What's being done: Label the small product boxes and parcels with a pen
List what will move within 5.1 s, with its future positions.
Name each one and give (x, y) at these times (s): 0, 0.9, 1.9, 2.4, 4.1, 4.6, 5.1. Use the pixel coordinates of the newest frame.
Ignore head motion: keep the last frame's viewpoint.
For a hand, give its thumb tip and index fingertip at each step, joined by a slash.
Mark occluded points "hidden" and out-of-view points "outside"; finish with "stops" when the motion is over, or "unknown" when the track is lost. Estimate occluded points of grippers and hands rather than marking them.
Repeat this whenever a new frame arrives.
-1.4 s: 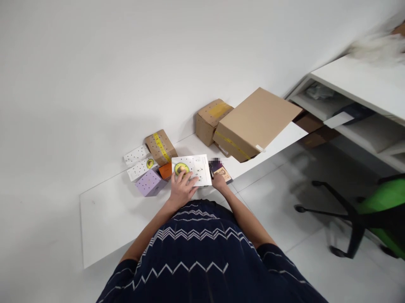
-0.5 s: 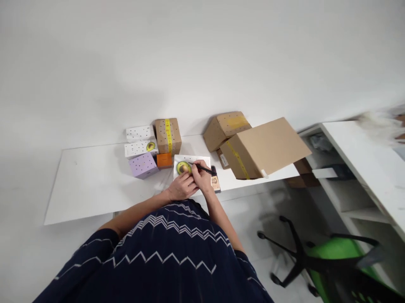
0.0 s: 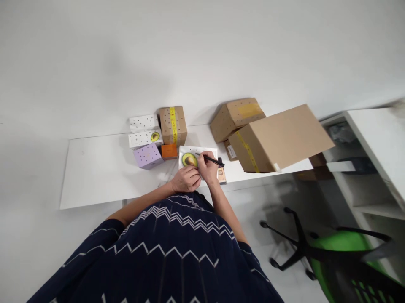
white avocado-print box: (197, 160) (197, 160) (199, 162) (199, 160) (207, 155) (203, 156) (200, 157)
smartphone with picture case: (221, 173) (221, 173) (221, 173) (222, 167) (208, 179) (231, 183) (226, 171)
right hand: (201, 155)/(200, 157) (205, 154)/(204, 156) (211, 175)/(210, 172) (213, 174)/(221, 167) (203, 163)/(186, 162) (220, 166)/(200, 162) unknown

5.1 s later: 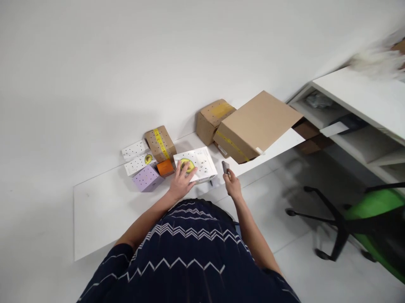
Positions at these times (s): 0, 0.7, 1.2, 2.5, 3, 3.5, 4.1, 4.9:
white avocado-print box: (196, 165) (190, 139) (186, 132) stops
smartphone with picture case: (213, 171) (219, 166) (224, 167) stops
large cardboard box with yellow tape: (256, 126) (256, 126) (256, 126) (192, 162) (192, 162) (194, 166) (212, 176) (199, 166)
left hand: (195, 182)/(196, 169) (191, 152)/(190, 140) (191, 145)/(190, 130) (177, 185)/(177, 180) (163, 167)/(166, 162) (175, 175)/(171, 168) (176, 166)/(184, 167) (177, 181)/(175, 176)

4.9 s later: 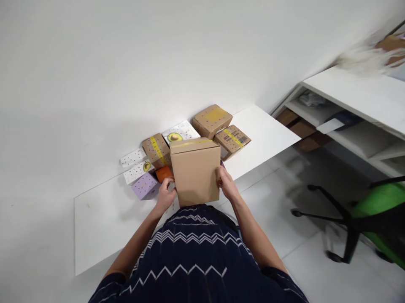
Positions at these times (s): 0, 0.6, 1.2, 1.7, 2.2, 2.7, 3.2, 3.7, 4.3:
black pen: hidden hidden hidden (228, 169) (222, 168) (213, 169) (213, 169) (249, 155) hidden
large cardboard box with yellow tape: (196, 172) (189, 166) stops
left hand: (177, 188)/(175, 183) (177, 190)/(177, 183) (179, 185)/(182, 181) (194, 185)/(198, 176) (197, 184)/(200, 178) (196, 183)/(199, 179) stops
right hand: (218, 170)/(212, 165) (208, 181)/(208, 167) (214, 179)/(213, 178) (219, 174)/(220, 175) (207, 166)/(204, 165) (200, 169)/(199, 170) (200, 169)/(199, 170) (231, 158)/(227, 161) (218, 176)/(222, 173)

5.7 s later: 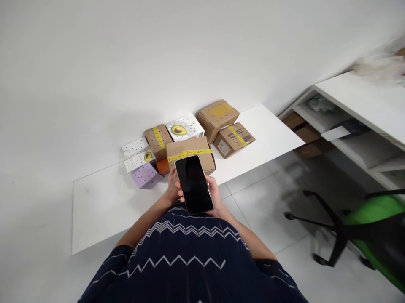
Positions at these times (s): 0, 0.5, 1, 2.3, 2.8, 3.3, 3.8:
smartphone with picture case: (194, 184) (198, 182) (207, 177) (218, 171) stops
large cardboard box with yellow tape: hidden hidden (186, 156) (192, 166) (196, 182) (167, 124) (162, 117)
right hand: (202, 174)/(184, 178) (205, 172)/(185, 175) (220, 171)/(198, 168) (207, 175)/(205, 170) unknown

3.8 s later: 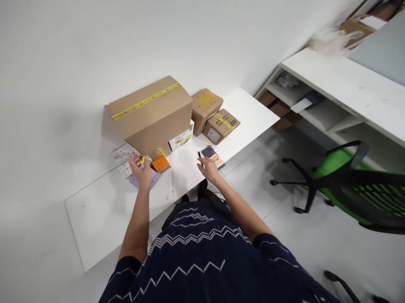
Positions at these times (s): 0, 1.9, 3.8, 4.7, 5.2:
small printed cardboard parcel with yellow tape: (221, 126) (204, 148) (192, 167) (189, 161) (188, 161)
left hand: (147, 158)/(136, 153) (193, 157)/(188, 156) (185, 173)/(177, 168) (184, 174)/(176, 167) (179, 165)/(172, 162)
right hand: (198, 163)/(196, 159) (222, 152)/(219, 152) unknown

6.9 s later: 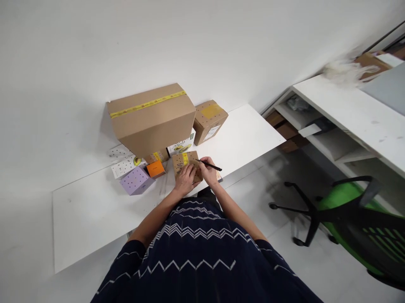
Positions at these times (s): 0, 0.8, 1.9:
black pen: (209, 164) (207, 167) (221, 165)
right hand: (200, 162)/(200, 161) (199, 163)/(198, 164) (212, 161)/(209, 163)

